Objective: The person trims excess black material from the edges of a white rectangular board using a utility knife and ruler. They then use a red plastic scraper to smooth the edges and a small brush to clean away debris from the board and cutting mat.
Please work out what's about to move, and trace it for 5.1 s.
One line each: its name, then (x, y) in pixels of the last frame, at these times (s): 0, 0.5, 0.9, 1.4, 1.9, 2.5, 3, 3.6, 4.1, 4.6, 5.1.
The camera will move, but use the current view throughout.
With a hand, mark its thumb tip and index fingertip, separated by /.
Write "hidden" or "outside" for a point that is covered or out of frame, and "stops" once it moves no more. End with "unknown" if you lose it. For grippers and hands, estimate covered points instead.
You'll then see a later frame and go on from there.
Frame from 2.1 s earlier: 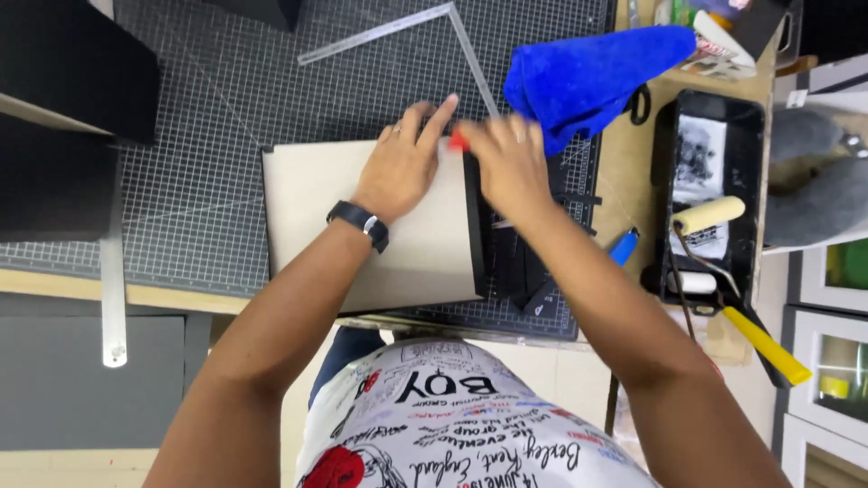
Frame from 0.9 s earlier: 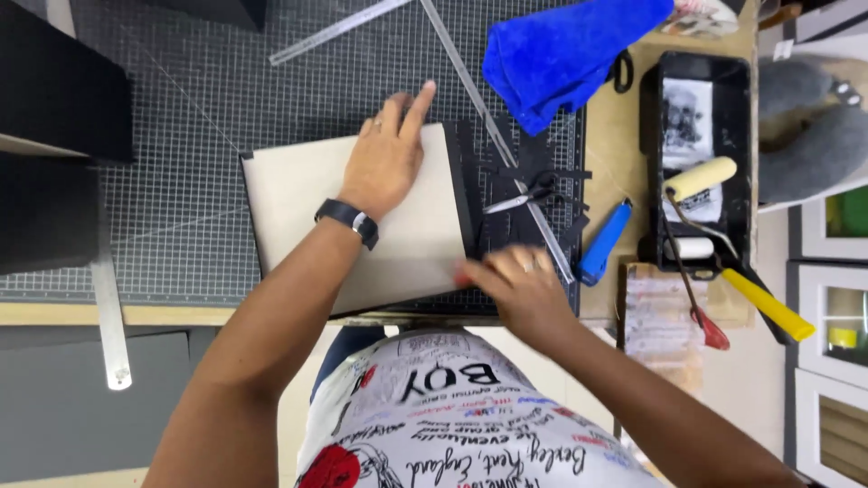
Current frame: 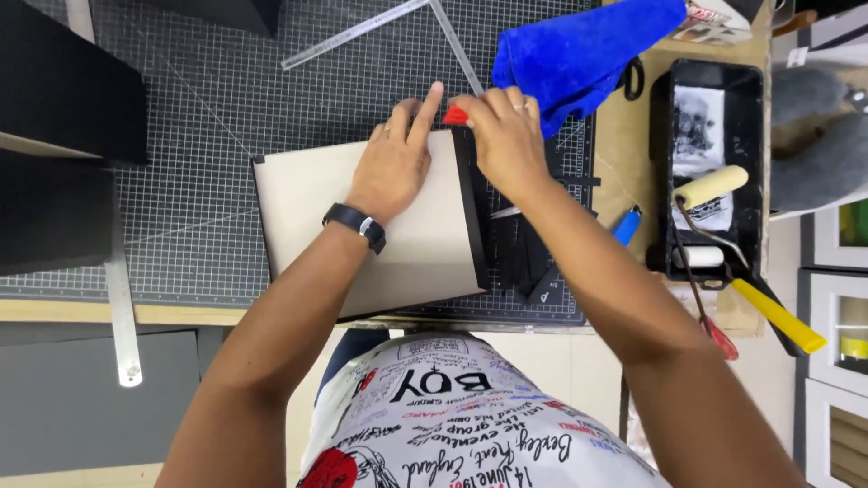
red plastic scraper: (457, 117) (461, 209) (465, 137) (463, 129) (450, 145) (477, 289) (466, 101) (481, 109) (465, 127) (454, 161) (475, 238)
right hand: (475, 118)/(455, 101) (489, 217)/(460, 203) (458, 142)/(469, 129) (459, 131)/(467, 122) (478, 145)/(449, 128) (527, 286)/(469, 265) (469, 107)/(464, 77) (482, 112)/(482, 89) (487, 138)/(462, 116) (494, 169)/(454, 148) (523, 239)/(474, 226)

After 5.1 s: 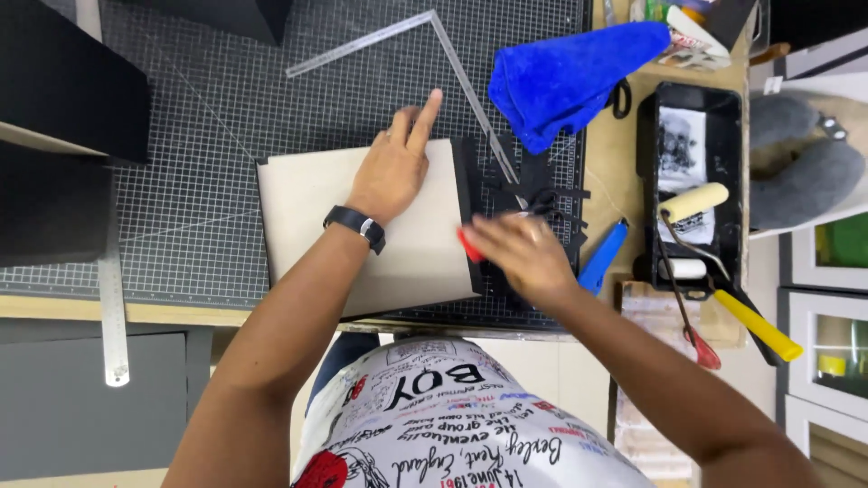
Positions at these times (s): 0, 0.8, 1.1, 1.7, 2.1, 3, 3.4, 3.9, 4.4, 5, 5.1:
red plastic scraper: (469, 244) (462, 139) (458, 146) (448, 151) (471, 183) (467, 262) (471, 296) (428, 147) (402, 147) (451, 293) (520, 213)
white board with black edges: (369, 228) (369, 228) (369, 228) (369, 228) (369, 228) (369, 228) (369, 228) (371, 233) (355, 226) (352, 220) (355, 219)
left hand: (416, 153)/(435, 94) (415, 151)/(434, 96) (415, 154)/(435, 96) (413, 153)/(434, 94) (415, 149)/(437, 94) (414, 151)/(435, 95) (412, 156)/(435, 97) (397, 365)/(392, 373) (290, 315)/(270, 292) (348, 141)/(346, 81) (379, 160)/(398, 114)
right hand: (516, 246)/(470, 232) (489, 142)/(459, 132) (501, 167)/(461, 135) (480, 178)/(449, 151) (474, 196)/(471, 176) (536, 283)/(473, 256) (519, 303)/(476, 288) (404, 179)/(417, 131) (385, 178)/(412, 164) (426, 288)/(430, 297) (494, 223)/(492, 194)

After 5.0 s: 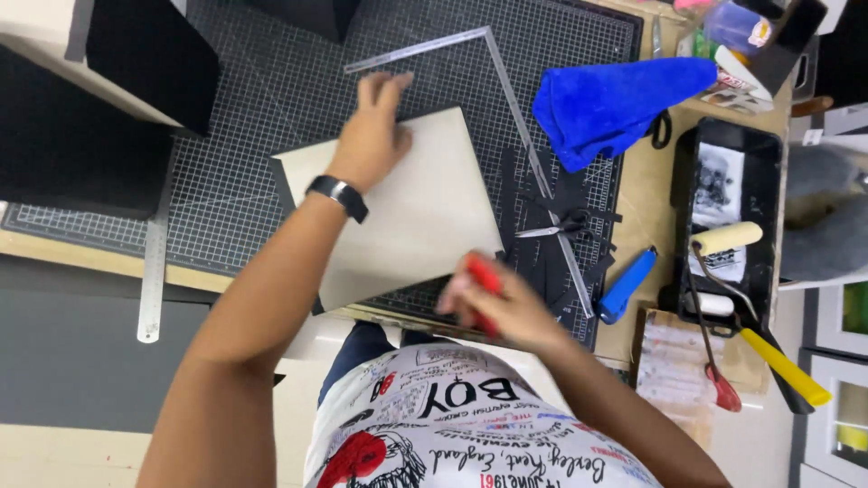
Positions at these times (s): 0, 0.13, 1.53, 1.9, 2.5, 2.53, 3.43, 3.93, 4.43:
red plastic scraper: (483, 282) (557, 216) (515, 243) (489, 144) (485, 132) (487, 136) (500, 265) (513, 267) (545, 256)
left hand: (398, 131)/(406, 74) (425, 153)/(450, 110) (459, 162)/(449, 133) (458, 163)/(450, 133) (456, 164)/(450, 133) (455, 163)/(450, 134) (467, 174)/(455, 136) (466, 174)/(455, 136) (503, 214)/(483, 153)
right hand: (460, 273)/(461, 285) (531, 221)/(531, 195) (514, 241)/(510, 239) (489, 149)/(487, 145) (489, 138)/(482, 125) (488, 142)/(482, 128) (498, 253)/(502, 241) (510, 258)/(515, 245) (545, 256)/(564, 232)

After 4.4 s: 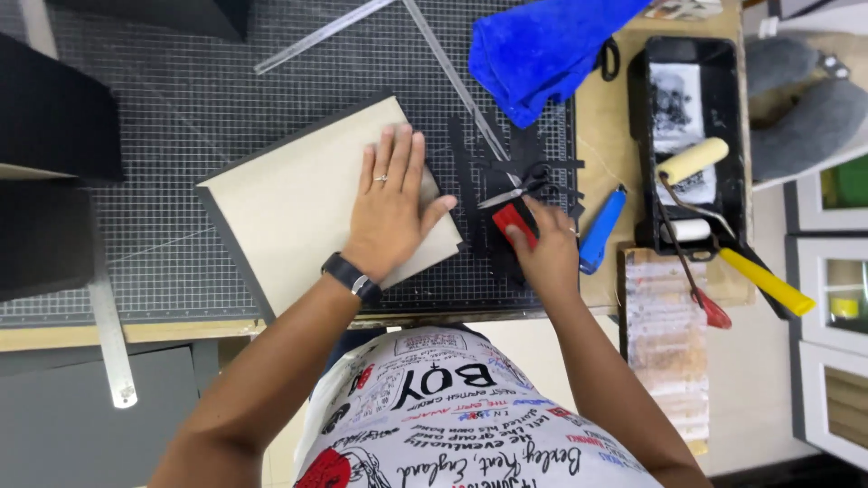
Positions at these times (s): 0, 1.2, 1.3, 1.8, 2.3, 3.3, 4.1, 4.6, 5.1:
thin brown-handled brush: (681, 251) (800, 132) (764, 109) (746, 106) (724, 130) (472, 125) (563, 218) (511, 150) (483, 108)
left hand: (455, 197)/(420, 137) (484, 195)/(464, 157) (485, 198)/(466, 158) (486, 197)/(468, 162) (487, 195)/(472, 156) (400, 29)/(411, 68) (393, 26)/(422, 63) (381, 21)/(415, 59) (373, 17)/(409, 56)
right hand: (512, 228)/(527, 198) (784, 115)/(764, 123) (740, 93)/(733, 102) (744, 93)/(739, 107) (711, 118)/(704, 131) (455, 121)/(442, 126) (546, 214)/(530, 225) (498, 150)/(484, 167) (477, 110)/(465, 120)

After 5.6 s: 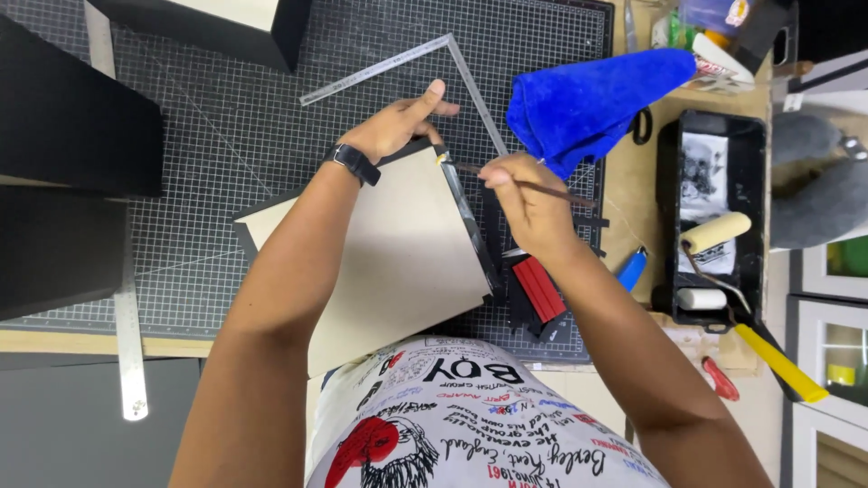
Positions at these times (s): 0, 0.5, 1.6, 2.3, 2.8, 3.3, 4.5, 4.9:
thin brown-handled brush: (518, 182) (520, 185) (523, 183) (511, 82) (513, 80) (521, 93) (543, 251) (568, 267)
left hand: (440, 81)/(459, 111) (435, 81)/(458, 111) (428, 79)/(455, 113) (427, 79)/(452, 108) (426, 76)/(450, 106) (426, 77)/(451, 107) (466, 86)/(463, 115) (508, 138)/(489, 143)
right hand: (496, 174)/(484, 175) (499, 178)/(488, 183) (499, 172)/(491, 182) (485, 75)/(486, 103) (489, 71)/(489, 96) (496, 85)/(496, 107) (523, 241)/(517, 253) (545, 260)/(538, 271)

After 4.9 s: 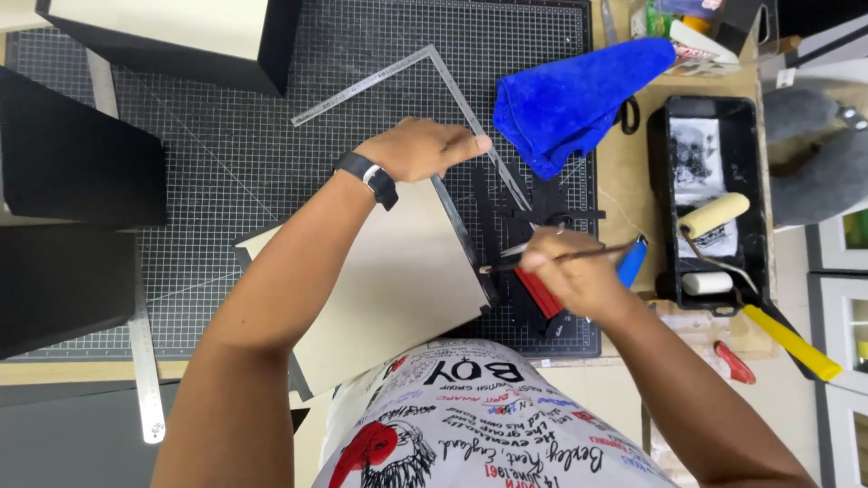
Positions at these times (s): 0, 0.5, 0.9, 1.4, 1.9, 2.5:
thin brown-handled brush: (556, 259) (543, 263) (542, 278) (578, 316) (570, 319) (583, 278)
left hand: (486, 138)/(472, 145) (428, 239)/(485, 179) (424, 237)/(486, 185) (434, 268)/(494, 209) (443, 281)/(505, 224) (452, 297)/(515, 246)
right hand: (532, 254)/(527, 265) (518, 259)/(504, 259) (519, 275)/(508, 277) (546, 310)/(538, 314) (544, 319)/(535, 319) (567, 270)/(551, 283)

